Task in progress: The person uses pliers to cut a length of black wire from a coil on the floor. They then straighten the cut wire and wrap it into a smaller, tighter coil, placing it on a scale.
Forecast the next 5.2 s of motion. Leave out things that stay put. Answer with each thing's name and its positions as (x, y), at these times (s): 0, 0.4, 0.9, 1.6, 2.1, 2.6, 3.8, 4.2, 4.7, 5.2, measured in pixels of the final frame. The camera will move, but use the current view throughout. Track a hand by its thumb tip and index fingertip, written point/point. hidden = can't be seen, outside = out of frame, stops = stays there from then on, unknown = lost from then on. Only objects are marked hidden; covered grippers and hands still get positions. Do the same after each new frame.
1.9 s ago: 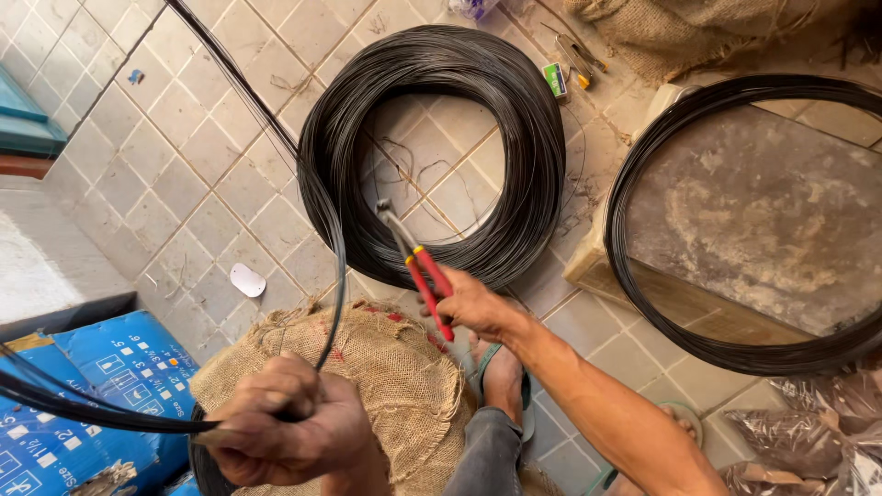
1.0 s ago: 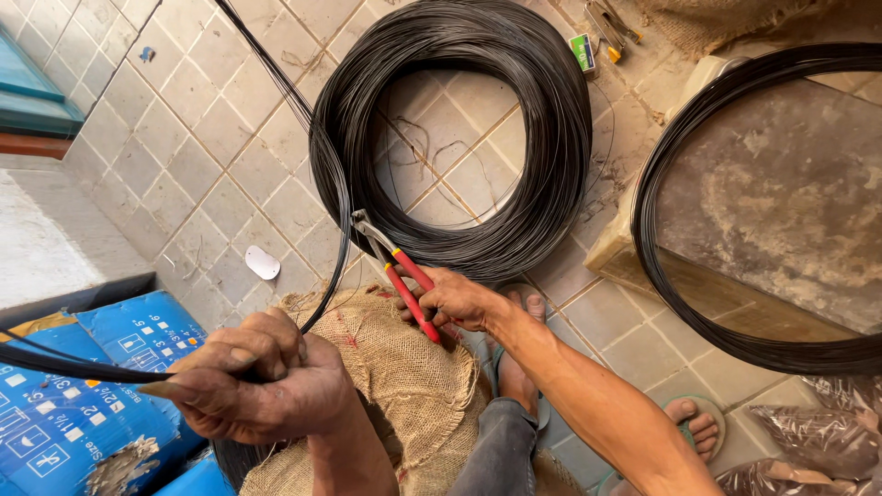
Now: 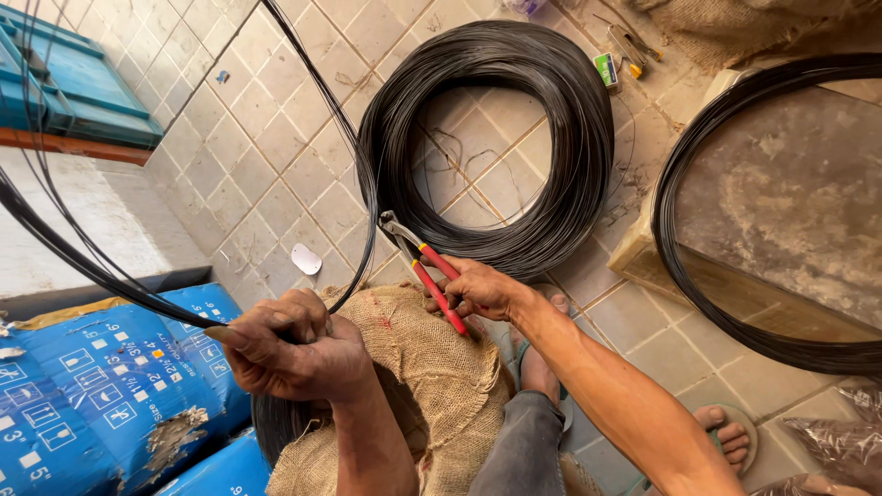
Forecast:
red-handled pliers: (423, 266) (422, 261) (426, 250) (396, 229) (397, 215) (398, 231) (395, 246) (397, 245) (415, 256) (426, 260)
loose loop of black wire strands: (289, 269) (297, 264) (295, 267) (282, 280) (269, 288) (265, 284) (264, 296) (253, 288) (260, 279) (280, 274)
left hand: (224, 335)/(286, 330) (225, 337)/(289, 333) (220, 344)/(279, 337) (191, 379)/(246, 366) (176, 391)/(234, 374) (168, 384)/(227, 370) (159, 400)/(220, 379) (160, 386)/(219, 369) (182, 369)/(236, 365) (196, 364)/(250, 352)
right hand: (452, 303)/(421, 260) (442, 295)/(413, 261) (454, 284)/(428, 234) (418, 262)/(392, 223) (416, 251)/(392, 210) (419, 265)/(397, 227) (419, 278)/(390, 240) (423, 277)/(399, 239) (446, 293)/(411, 250) (452, 299)/(420, 255)

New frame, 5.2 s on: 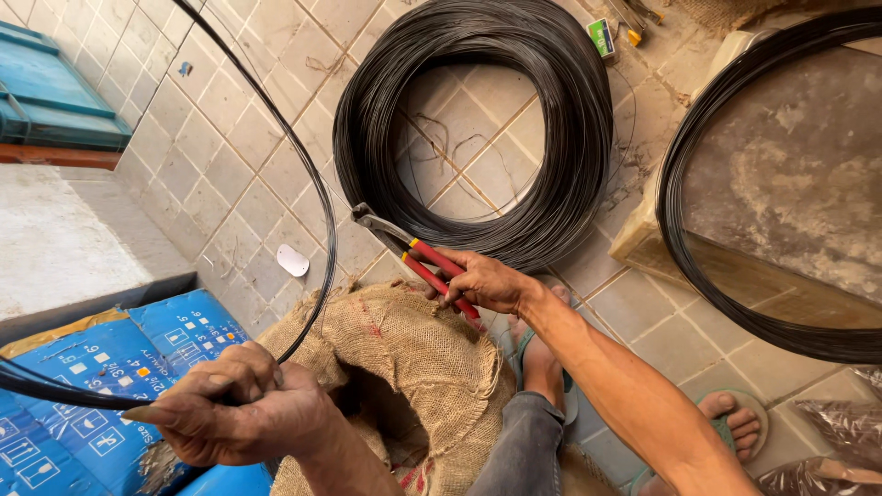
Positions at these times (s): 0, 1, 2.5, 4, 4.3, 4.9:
red-handled pliers: (418, 258) (390, 242) (491, 182) stops
loose loop of black wire strands: (248, 303) (256, 314) (360, 233) hidden hidden hidden
left hand: (153, 421)/(222, 393) (142, 444)/(218, 412) (406, 398)/(424, 423) (649, 227)/(635, 206) (687, 279)/(675, 254) (727, 325)/(740, 294)
right hand: (448, 300)/(411, 254) (417, 279)/(389, 231) (654, 52)/(521, 89) outside outside outside

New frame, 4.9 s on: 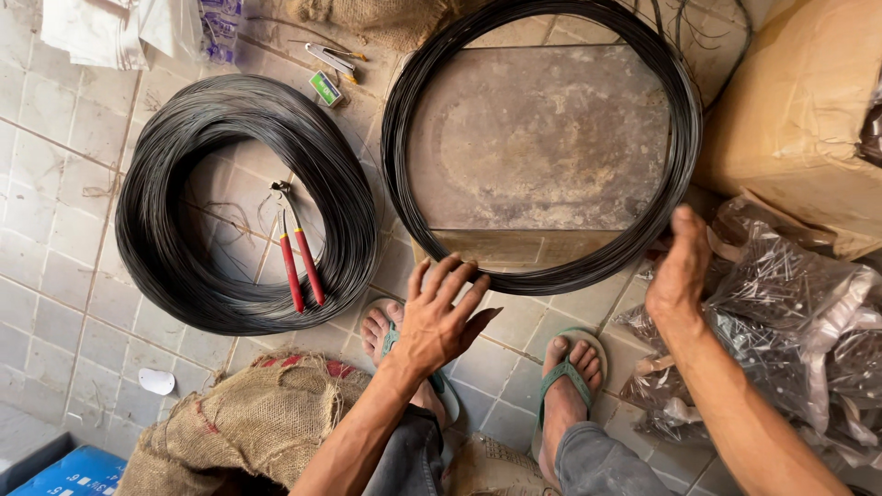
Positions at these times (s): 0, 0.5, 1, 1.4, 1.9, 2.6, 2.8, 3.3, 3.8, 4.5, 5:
thin black wire coil: (542, 143) (539, 141) (540, 136) (544, 140) (537, 150) (533, 159) (534, 170) (536, 149) (533, 151) (533, 146) (541, 151)
left hand: (498, 306)/(490, 279) (449, 313)/(432, 284) (397, 358)/(375, 334) (378, 360)/(352, 336) (410, 173)/(367, 160) (397, 171)/(387, 189) (398, 183)/(389, 201) (402, 167)/(384, 192) (411, 172)/(387, 201) (397, 169)/(380, 189) (421, 170)/(384, 198)
right hand: (682, 212)/(676, 203) (630, 222)/(641, 225) (634, 212)/(621, 221) (655, 230)/(638, 244) (652, 154)/(682, 146) (670, 179)/(684, 164) (673, 188)/(683, 181) (672, 170)/(679, 167) (666, 176)/(687, 153) (669, 174)/(680, 164) (652, 176)/(674, 164)

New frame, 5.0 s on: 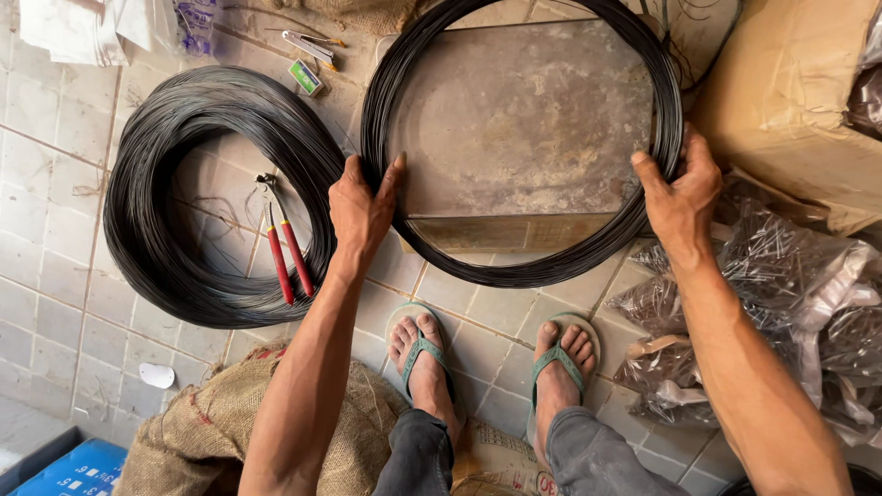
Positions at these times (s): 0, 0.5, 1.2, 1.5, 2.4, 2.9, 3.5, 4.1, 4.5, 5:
red-handled pliers: (281, 238) (281, 238) (281, 238) (281, 238) (281, 238) (281, 238) (281, 238) (281, 238) (281, 234) (372, 273)
left hand: (402, 158)/(367, 187) (385, 154)/(370, 169) (399, 148)/(374, 176) (350, 149)/(341, 157) (391, 170)/(374, 194) (386, 163)/(375, 174) (351, 166)/(369, 189) (318, 203)/(295, 201) (309, 240)/(276, 242) (343, 305)/(358, 291)
right hand: (637, 155)/(660, 141) (698, 153)/(690, 179) (677, 137)/(674, 164) (694, 142)/(683, 144) (670, 146)/(669, 148) (653, 139)/(651, 147) (705, 160)/(690, 148) (657, 186)/(689, 155) (377, 334)/(362, 313) (354, 280)/(356, 253)

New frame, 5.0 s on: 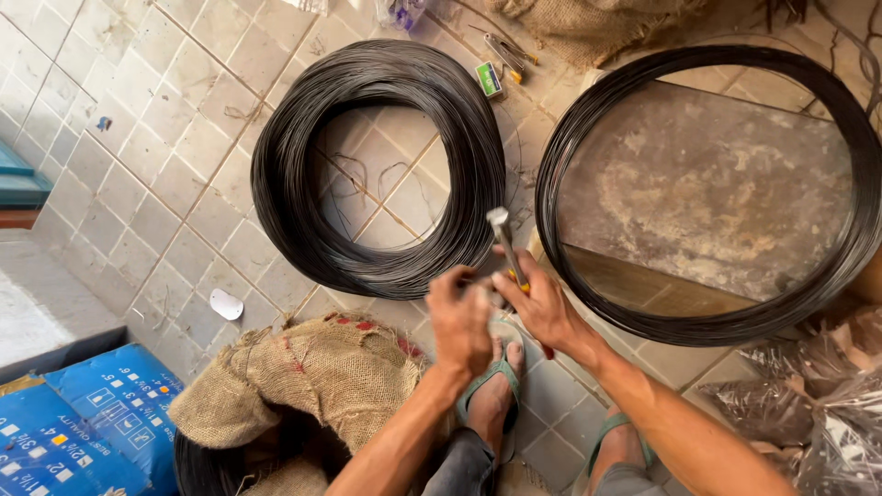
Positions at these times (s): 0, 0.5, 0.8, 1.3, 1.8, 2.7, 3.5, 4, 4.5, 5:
red-handled pliers: (518, 278) (546, 318) stops
loose loop of black wire strands: hidden hidden hidden (386, 183) (365, 198) (373, 224) (386, 225) (376, 176) (366, 172) (355, 175)
left hand: (479, 299)/(486, 290) (476, 227)/(446, 213) (476, 229)/(449, 212) (475, 231)/(438, 209) (268, 176)/(268, 168) (293, 187)/(276, 208) (320, 196)/(269, 190) (462, 277)/(454, 273) (434, 268)/(440, 264) (448, 273)/(446, 265)
right hand: (495, 279)/(494, 253) (532, 327)/(538, 293) (454, 200)/(457, 178) (434, 79)/(432, 77) (406, 118)/(403, 112) (431, 200)/(441, 169) (439, 158)/(429, 156) (453, 127)/(456, 114) (477, 131)/(490, 113) (412, 167)/(425, 118)

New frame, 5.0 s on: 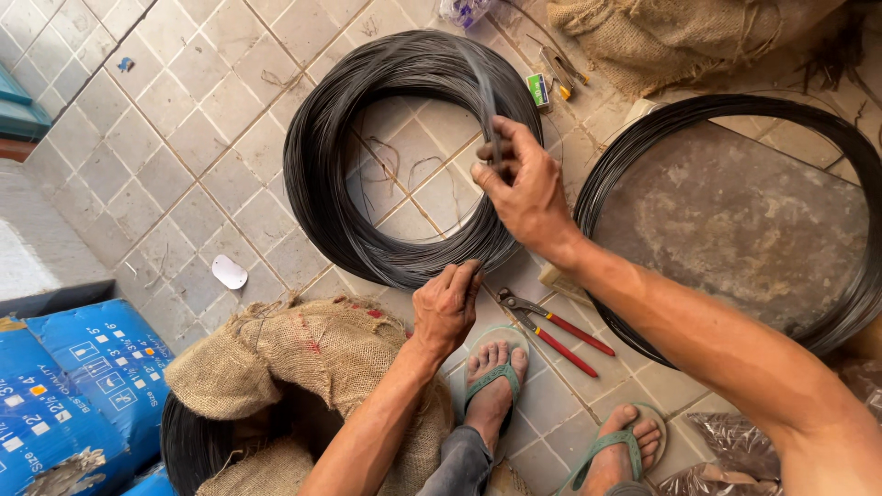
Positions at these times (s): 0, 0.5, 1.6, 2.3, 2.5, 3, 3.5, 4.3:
loose loop of black wire strands: (411, 163) (404, 151) (373, 143) (395, 176) (402, 174) (415, 152) (414, 149) (397, 142)
left hand: (481, 274)/(479, 266) (486, 280)/(472, 272) (216, 197)/(257, 218) (276, 239)/(304, 248) (303, 245)/(324, 246) (451, 270)/(446, 258) (469, 287)/(451, 250) (506, 277)/(451, 223)
right hand: (476, 164)/(495, 118) (497, 189)/(499, 141) (516, 165)/(505, 156) (493, 201)/(514, 186) (490, 207)/(501, 198) (500, 174)/(506, 160) (513, 180)/(522, 167) (486, 194)/(481, 138)

